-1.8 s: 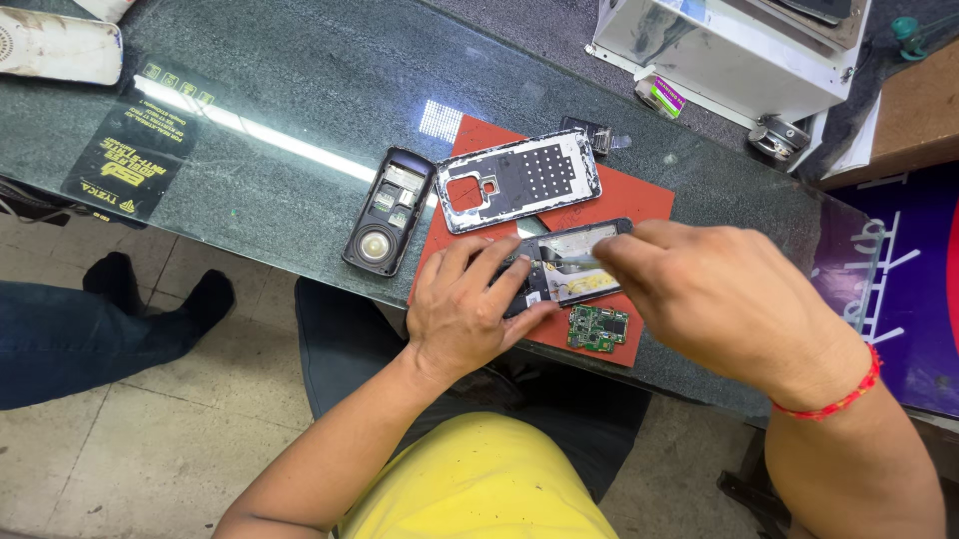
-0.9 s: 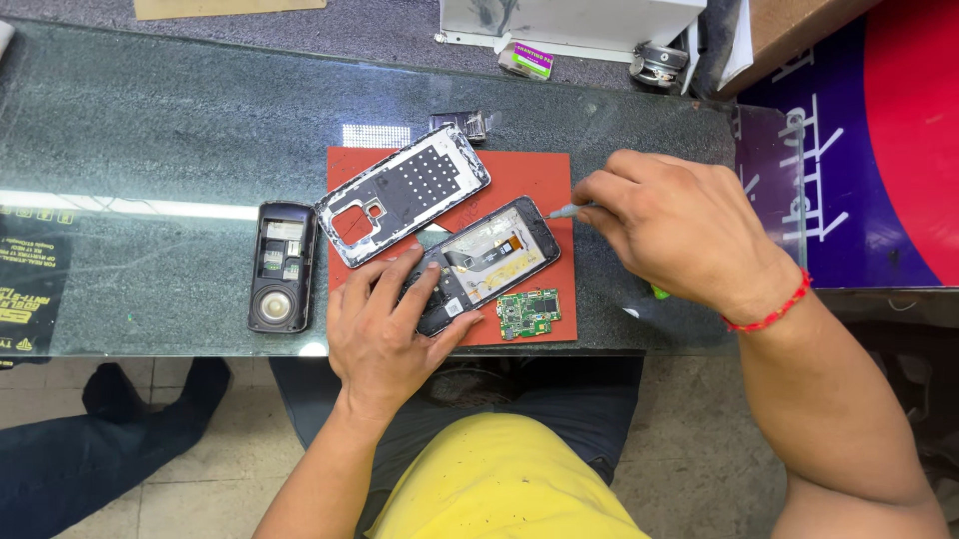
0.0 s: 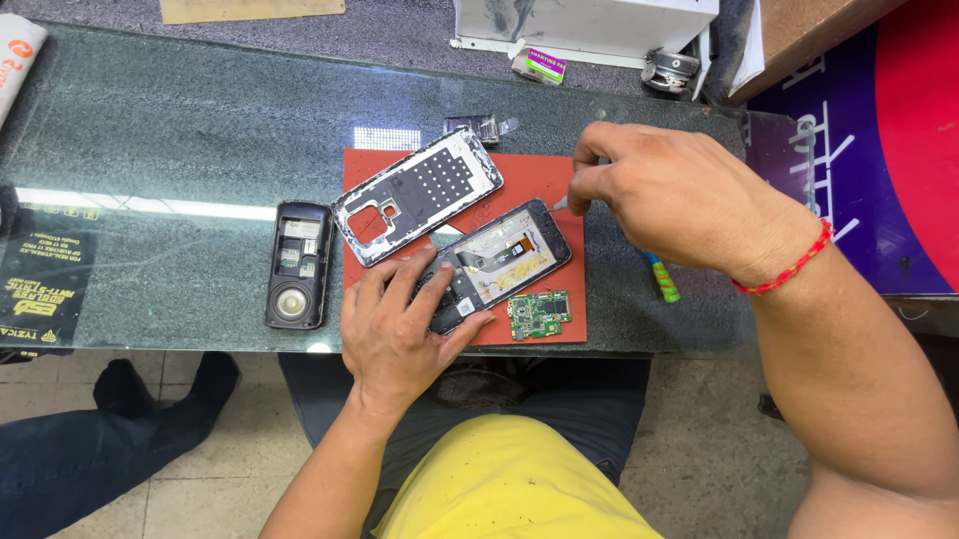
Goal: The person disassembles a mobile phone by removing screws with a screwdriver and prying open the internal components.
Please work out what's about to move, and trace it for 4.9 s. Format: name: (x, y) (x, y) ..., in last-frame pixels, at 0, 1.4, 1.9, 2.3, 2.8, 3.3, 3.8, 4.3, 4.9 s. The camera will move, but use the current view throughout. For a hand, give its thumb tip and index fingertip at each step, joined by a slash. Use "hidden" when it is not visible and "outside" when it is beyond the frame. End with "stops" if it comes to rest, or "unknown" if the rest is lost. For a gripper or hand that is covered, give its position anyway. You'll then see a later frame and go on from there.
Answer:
light blue precision screwdriver: (578, 196) (573, 181) (568, 184) (563, 186) (567, 176) (568, 180) (580, 186) (627, 235) (602, 308)
left hand: (488, 319)/(445, 272) (488, 317)/(444, 271) (488, 319)/(445, 272) (490, 318)/(447, 271) (489, 316)/(446, 271) (491, 315)/(447, 269) (490, 322)/(448, 266) (473, 331)/(448, 275) (496, 309)/(501, 292)
right hand: (609, 195)/(578, 207) (569, 184)/(588, 166) (566, 188)/(571, 169) (562, 185)/(568, 168) (564, 183)/(562, 168) (569, 183)/(567, 168) (591, 187)/(594, 174) (653, 245)/(649, 230) (622, 326)/(618, 309)

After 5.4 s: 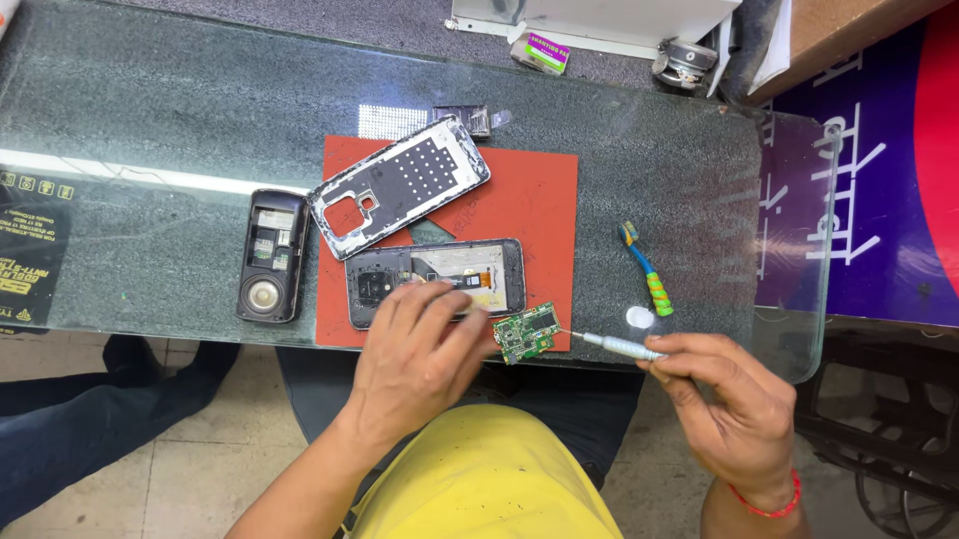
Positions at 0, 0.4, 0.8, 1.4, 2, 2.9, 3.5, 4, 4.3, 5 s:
light blue precision screwdriver: (629, 349) (666, 286) (697, 267) (682, 299) (605, 328) (576, 311) (570, 306) (565, 307) (570, 306) (580, 301)
small green circuit board: (527, 332) (548, 347) (556, 195) (543, 211) stops
left hand: (487, 347)/(479, 315) (539, 373)/(534, 342) (552, 218)/(537, 209) (496, 333)/(486, 259) (513, 332)/(508, 307) (538, 333)/(553, 303) (552, 326)/(569, 298) (555, 318)/(557, 297) (555, 317)/(562, 296) (566, 343)/(560, 294)
right hand: (659, 365)/(662, 358) (695, 302)/(704, 299) (723, 284)/(737, 280) (717, 293)/(759, 294) (612, 336)/(661, 340) (587, 321)/(608, 296) (574, 319)/(586, 288) (566, 315)/(580, 289) (560, 317)/(588, 287) (562, 301)/(582, 278)

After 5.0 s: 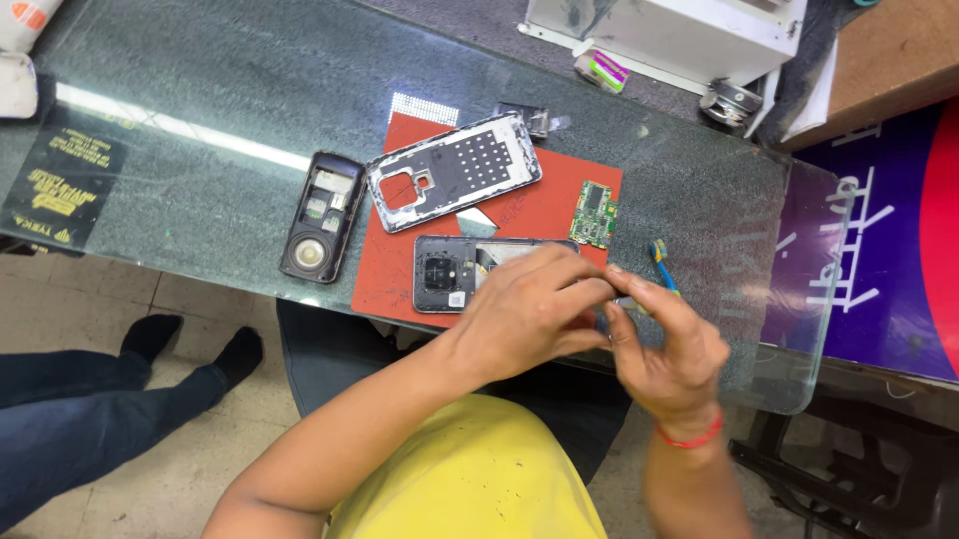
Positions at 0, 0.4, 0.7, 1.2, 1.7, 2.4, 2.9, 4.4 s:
light blue precision screwdriver: (623, 302) (599, 308) (603, 304) (588, 307) (592, 305) (597, 299) (595, 271) (600, 264)
left hand: (600, 343)/(602, 294) (550, 319)/(536, 267) stops
right hand: (605, 301)/(635, 280) (614, 324)/(622, 309) (612, 321)/(620, 305) (595, 327)/(611, 312) (587, 323)/(598, 297) (612, 321)/(617, 298) (599, 288)/(614, 264) (610, 276)/(617, 258)

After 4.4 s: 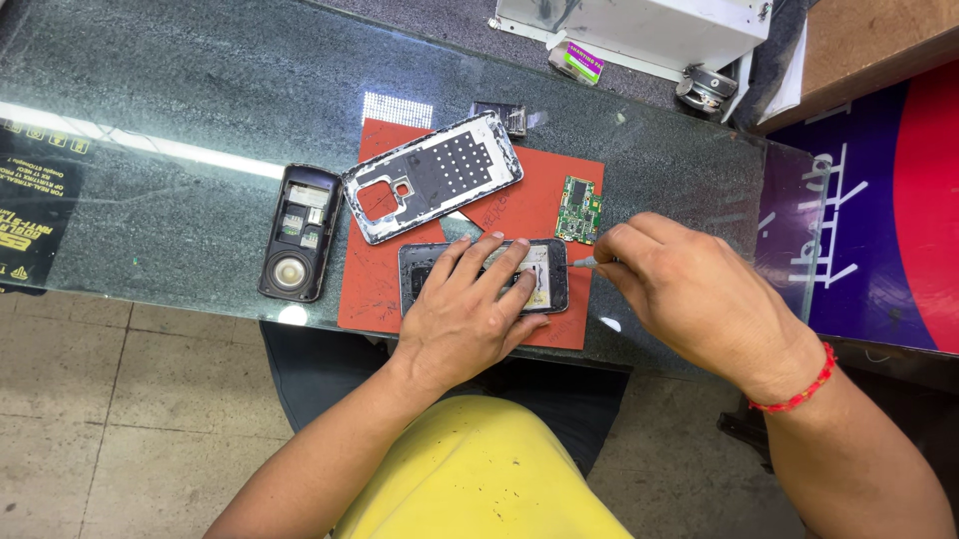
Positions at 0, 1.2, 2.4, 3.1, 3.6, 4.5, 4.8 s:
light blue precision screwdriver: (592, 262) (592, 262) (578, 238) (594, 241) (594, 247) (559, 274) (528, 276)
opened black smartphone body: (484, 279) (483, 281) (481, 282) (481, 281) (482, 280) (486, 305) (500, 311)
left hand: (541, 323)/(527, 274) (538, 323)/(530, 270) (540, 324)/(530, 268) (540, 324)/(529, 269) (540, 323)/(531, 267) (478, 349)/(444, 269) (487, 357)/(451, 288)
right hand: (603, 274)/(608, 254) (605, 273)/(610, 253) (578, 244)/(591, 225) (601, 248)/(613, 231) (605, 256)/(600, 238) (563, 288)/(564, 269) (537, 289)/(537, 272)

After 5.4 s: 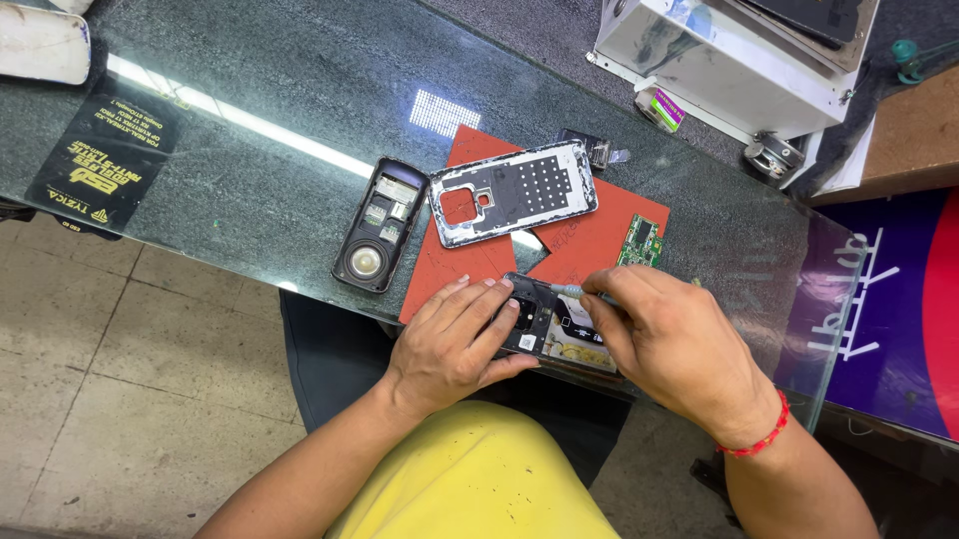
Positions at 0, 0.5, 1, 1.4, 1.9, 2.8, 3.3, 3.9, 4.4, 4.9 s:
light blue precision screwdriver: (578, 292) (563, 282) (558, 274) (555, 275) (556, 275) (600, 344) (588, 357) (579, 352) (575, 353) (570, 359)
left hand: (533, 361)/(513, 303) (533, 362)/(510, 305) (538, 358)/(511, 304) (537, 358)/(511, 305) (536, 357)/(510, 303) (522, 354)/(501, 321) (523, 354)/(502, 319) (552, 486)/(535, 452) outside (535, 395)/(539, 334)
right hand: (589, 306)/(592, 291) (568, 301)/(577, 279) (565, 288)/(576, 275) (561, 290)/(565, 273) (570, 293)/(574, 279) (605, 357)/(621, 344) (593, 371)/(609, 355) (595, 388)/(586, 364) (581, 373)/(587, 348) (578, 388)/(587, 363)

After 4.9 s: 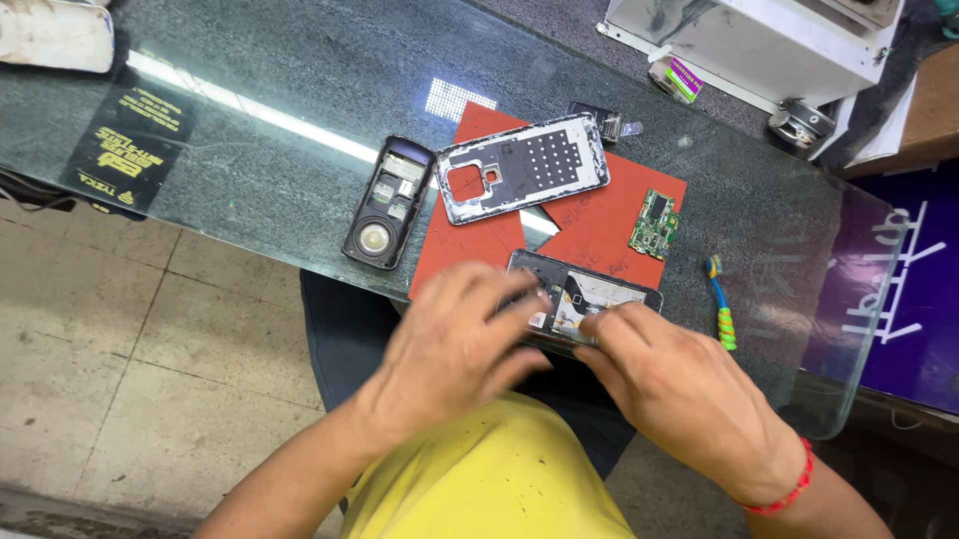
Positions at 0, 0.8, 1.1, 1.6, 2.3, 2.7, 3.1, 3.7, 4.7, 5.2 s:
light blue precision screwdriver: (578, 335) (574, 333) (566, 331) (567, 331) (557, 325) (555, 326) (548, 325) (555, 320) (576, 289) (573, 277)
left hand: (541, 370)/(545, 309) (527, 334)/(528, 289) (530, 330)/(529, 286) (525, 333)/(516, 285) (516, 328)/(517, 286) stops
right hand: (586, 365)/(596, 339) (591, 361)/(589, 342) (582, 360)/(587, 329) (593, 358)/(587, 343) (570, 348)/(576, 334) (580, 353)/(573, 338) (582, 358)/(564, 340) (577, 349)/(578, 334) (588, 309)/(596, 295) (581, 293)/(590, 278)

